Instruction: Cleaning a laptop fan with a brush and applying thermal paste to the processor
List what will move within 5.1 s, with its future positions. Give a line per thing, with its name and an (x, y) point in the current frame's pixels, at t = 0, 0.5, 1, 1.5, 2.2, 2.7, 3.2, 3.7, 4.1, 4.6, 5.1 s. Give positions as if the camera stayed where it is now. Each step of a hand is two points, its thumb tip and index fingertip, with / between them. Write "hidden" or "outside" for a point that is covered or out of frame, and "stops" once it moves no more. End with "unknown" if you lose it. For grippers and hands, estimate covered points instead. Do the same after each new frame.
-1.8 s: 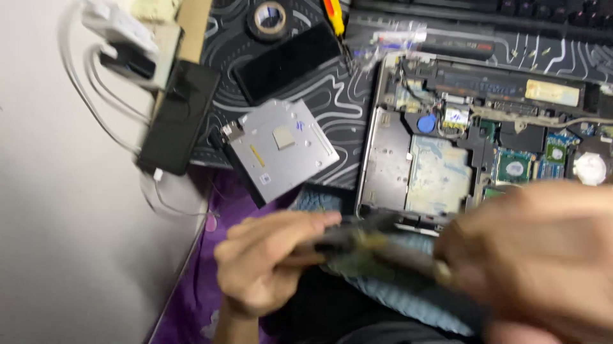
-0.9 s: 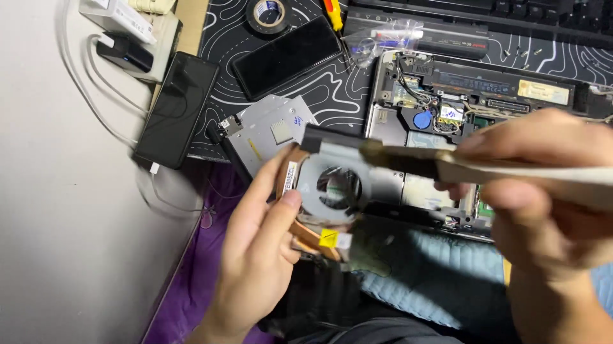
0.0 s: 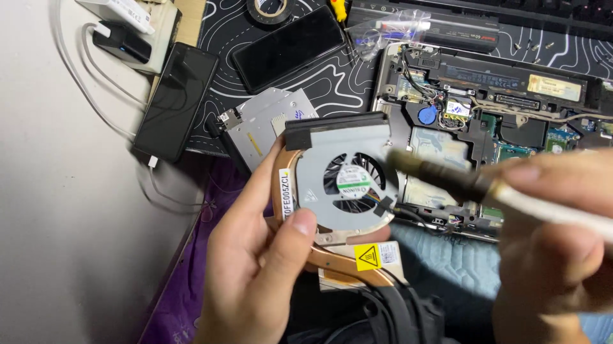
laptop cooling fan with copper heatsink: (345, 196) (361, 200) (361, 188) (314, 167) (239, 223) (260, 223) (294, 229) (295, 277) (294, 303) (312, 307) (328, 290)
paintbrush with white and yellow handle: (522, 199) (519, 237) (512, 211) (484, 240) (467, 247) (412, 273) (419, 271) (470, 300) (460, 331) (483, 315) (475, 320)
left hand: (310, 212)/(307, 127) (347, 237)/(343, 182) (327, 216)/(331, 173) (272, 188)/(285, 149) (246, 180)/(269, 182) (170, 210)/(272, 123) (208, 191)/(326, 134) (213, 304)/(351, 183) outside/(343, 200) outside/(331, 210) outside/(344, 210)
right hand: (520, 222)/(480, 173) (462, 201)/(441, 190) (514, 199)/(485, 186) (407, 240)/(408, 244) (461, 249)/(437, 224) (353, 255)/(346, 218) (387, 273)/(378, 227) (470, 325)/(456, 258) outside/(430, 299) outside/(463, 284) (468, 333)/(441, 297)

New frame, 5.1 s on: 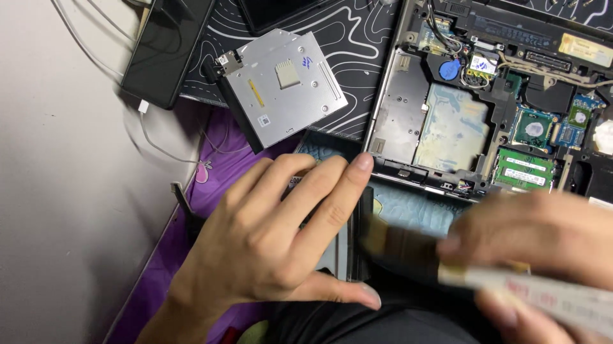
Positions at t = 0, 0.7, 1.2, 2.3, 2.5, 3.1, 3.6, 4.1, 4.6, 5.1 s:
laptop cooling fan with copper heatsink: (343, 244) (303, 209) (397, 133) (471, 100) (468, 103) (466, 104) (473, 106) (478, 104) (472, 101) (454, 109)
paintbrush with white and yellow handle: (498, 282) (608, 210) outside outside (612, 148) outside outside outside outside outside
left hand: (381, 314)/(365, 161) (227, 174)/(312, 132) (368, 62)/(433, 85) (468, 36)/(482, 55) (463, 39)/(480, 57) (470, 37)/(469, 49) (479, 36)/(480, 62) (473, 38)/(489, 56) (470, 34)/(482, 60) (447, 45)/(458, 53)
right hand: (490, 294)/(460, 258) (597, 222)/(599, 187) outside (586, 144)/(585, 114) (580, 143)/(585, 113) outside outside outside outside outside

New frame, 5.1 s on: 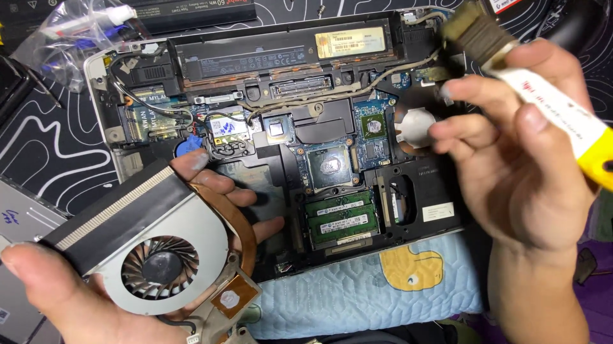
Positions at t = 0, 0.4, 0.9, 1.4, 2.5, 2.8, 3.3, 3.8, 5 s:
laptop cooling fan with copper heatsink: (168, 263) (167, 265) (160, 265) (155, 269) (153, 267) (152, 267) (147, 267) (147, 265) (152, 263)
paintbrush with white and yellow handle: (534, 96) (518, 117) (498, 151) (394, 149) (410, 132) (405, 132) (417, 128) (404, 143) (442, 136)
left hand: (28, 256)/(173, 153) (24, 256)/(188, 152) (15, 255)/(198, 160) (15, 253)/(193, 163) (15, 249)/(190, 162) (12, 251)/(178, 159) (6, 250)/(182, 162) (8, 249)/(192, 159) (13, 244)/(192, 157)
right hand: (523, 113)/(516, 63) (477, 151)/(501, 76) (449, 190)/(473, 193) (358, 203)/(379, 187) (367, 195)/(395, 187) (354, 210)/(388, 207) (364, 193)/(403, 197) (364, 198)/(386, 198) (369, 203)/(405, 212)

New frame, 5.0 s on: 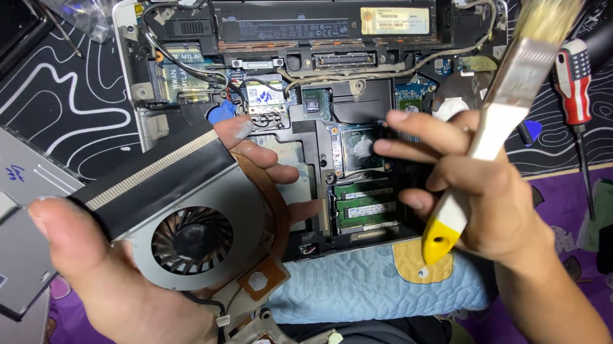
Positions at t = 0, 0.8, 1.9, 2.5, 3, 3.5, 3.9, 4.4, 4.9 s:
laptop cooling fan with copper heatsink: (197, 239) (198, 240) (260, 267) (377, 287) (86, 301) outside (38, 157) (58, 114) hidden
paintbrush with white and yellow handle: (493, 129) (468, 130) (611, 116) (520, 100) stops
left hand: (49, 204)/(240, 125) (49, 208)/(238, 130) (135, 233)/(286, 153) (262, 231)/(373, 181) outside/(114, 174) outside outside (24, 33)/(26, 58) (338, 87)/outside
right hand: (399, 194)/(437, 206) (391, 187)/(431, 191) (557, 165)/(542, 136) (568, 161)/(558, 139) (484, 235)/(488, 228) (285, 246)/(320, 239) (481, 159)/(461, 212) (540, 282)/(553, 276) outside

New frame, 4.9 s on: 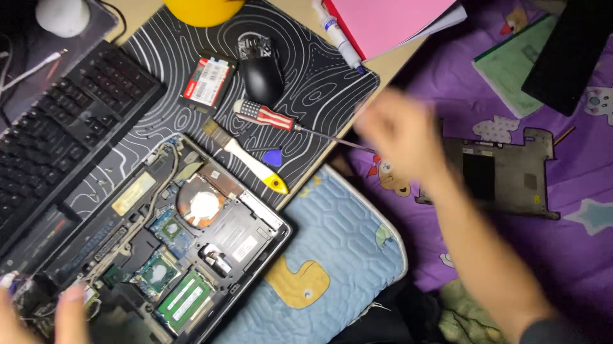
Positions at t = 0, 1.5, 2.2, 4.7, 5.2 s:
thermal paste syringe: (338, 36) (238, 267) (240, 248) hidden hidden
small blue syringe cap: (361, 70) (273, 302) hidden outside outside
left hand: (98, 278)/(28, 264) (155, 331)/(186, 330) (149, 321)/outside outside outside
right hand: (359, 110)/(376, 135) (234, 282)/(238, 255) (246, 244)/(245, 220) unknown

